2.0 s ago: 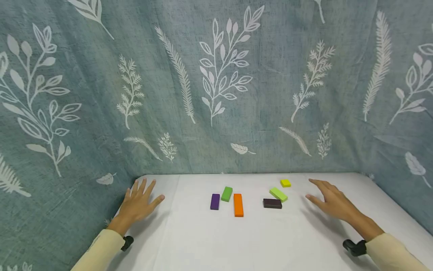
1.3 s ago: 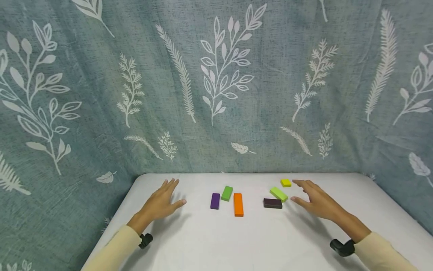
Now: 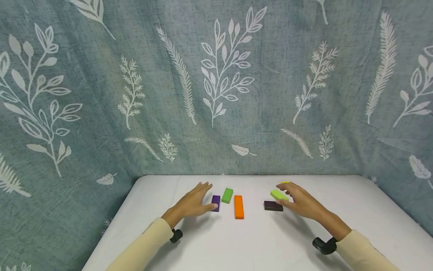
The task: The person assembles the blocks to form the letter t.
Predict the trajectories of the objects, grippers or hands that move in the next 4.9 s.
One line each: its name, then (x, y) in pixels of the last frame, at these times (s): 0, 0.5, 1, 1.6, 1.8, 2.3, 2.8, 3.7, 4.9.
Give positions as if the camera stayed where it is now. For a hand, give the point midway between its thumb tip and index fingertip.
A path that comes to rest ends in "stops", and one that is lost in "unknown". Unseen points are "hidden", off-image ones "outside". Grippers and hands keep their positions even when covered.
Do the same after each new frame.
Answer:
long orange block: (239, 207) (239, 207) (239, 207) (239, 207) (239, 207) (239, 207) (241, 206) (238, 236) (239, 240)
left hand: (220, 192) (234, 196) (240, 201) (244, 205) (245, 206) (245, 206) (247, 205) (244, 233) (243, 240)
right hand: (279, 192) (275, 194) (270, 197) (270, 197) (270, 197) (271, 198) (273, 197) (284, 194) (284, 195)

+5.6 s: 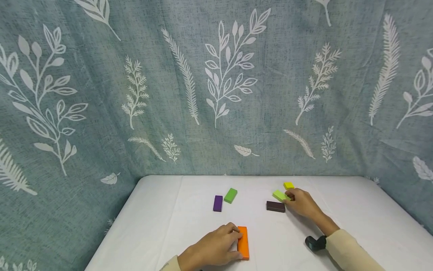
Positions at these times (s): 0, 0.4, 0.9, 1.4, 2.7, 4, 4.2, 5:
lime green block: (281, 196) (281, 196) (281, 195) (273, 199) (255, 220) (252, 224) stops
right hand: (287, 196) (287, 197) (287, 195) (279, 197) (261, 217) (259, 221) stops

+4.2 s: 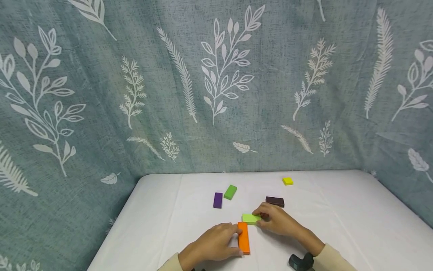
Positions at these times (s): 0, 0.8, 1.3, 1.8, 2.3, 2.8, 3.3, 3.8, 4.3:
left hand: (247, 240) (247, 241) (245, 239) (246, 239) (246, 238) (245, 238) (240, 224) (217, 200) (220, 191)

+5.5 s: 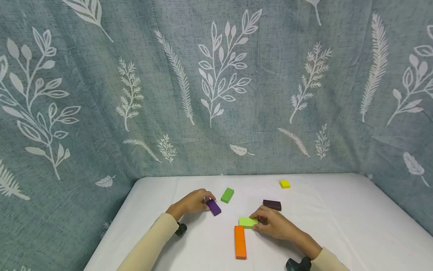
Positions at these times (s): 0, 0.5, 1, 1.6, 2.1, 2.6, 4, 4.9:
purple block: (213, 207) (213, 209) (214, 210) (219, 208) (225, 213) (228, 217) (230, 222) (230, 222)
left hand: (217, 202) (215, 204) (215, 207) (219, 208) (225, 211) (228, 214) (230, 220) (230, 220)

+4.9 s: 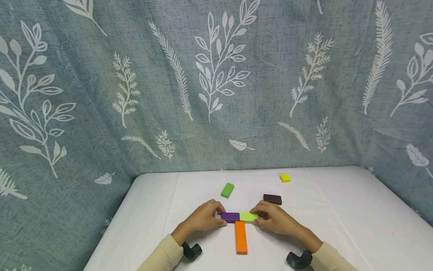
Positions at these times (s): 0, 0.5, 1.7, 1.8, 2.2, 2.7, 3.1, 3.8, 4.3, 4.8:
darker green block: (227, 190) (227, 190) (227, 190) (227, 190) (227, 190) (227, 190) (227, 190) (229, 192) (230, 193) (235, 197)
left hand: (230, 216) (230, 216) (224, 193) (224, 190) (226, 185) (228, 185) (231, 187) (234, 190) (236, 190) (241, 195)

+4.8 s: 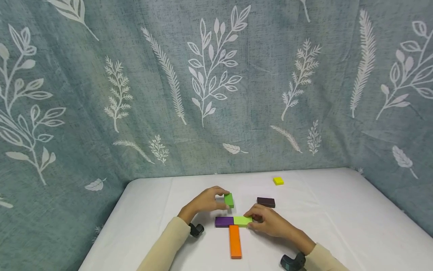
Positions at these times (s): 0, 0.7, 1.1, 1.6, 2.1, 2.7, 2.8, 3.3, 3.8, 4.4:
darker green block: (229, 200) (232, 208) stops
left hand: (235, 198) (237, 205) (238, 205) (238, 206) (237, 206) (237, 207) (238, 207) (238, 208) (241, 216) (240, 215)

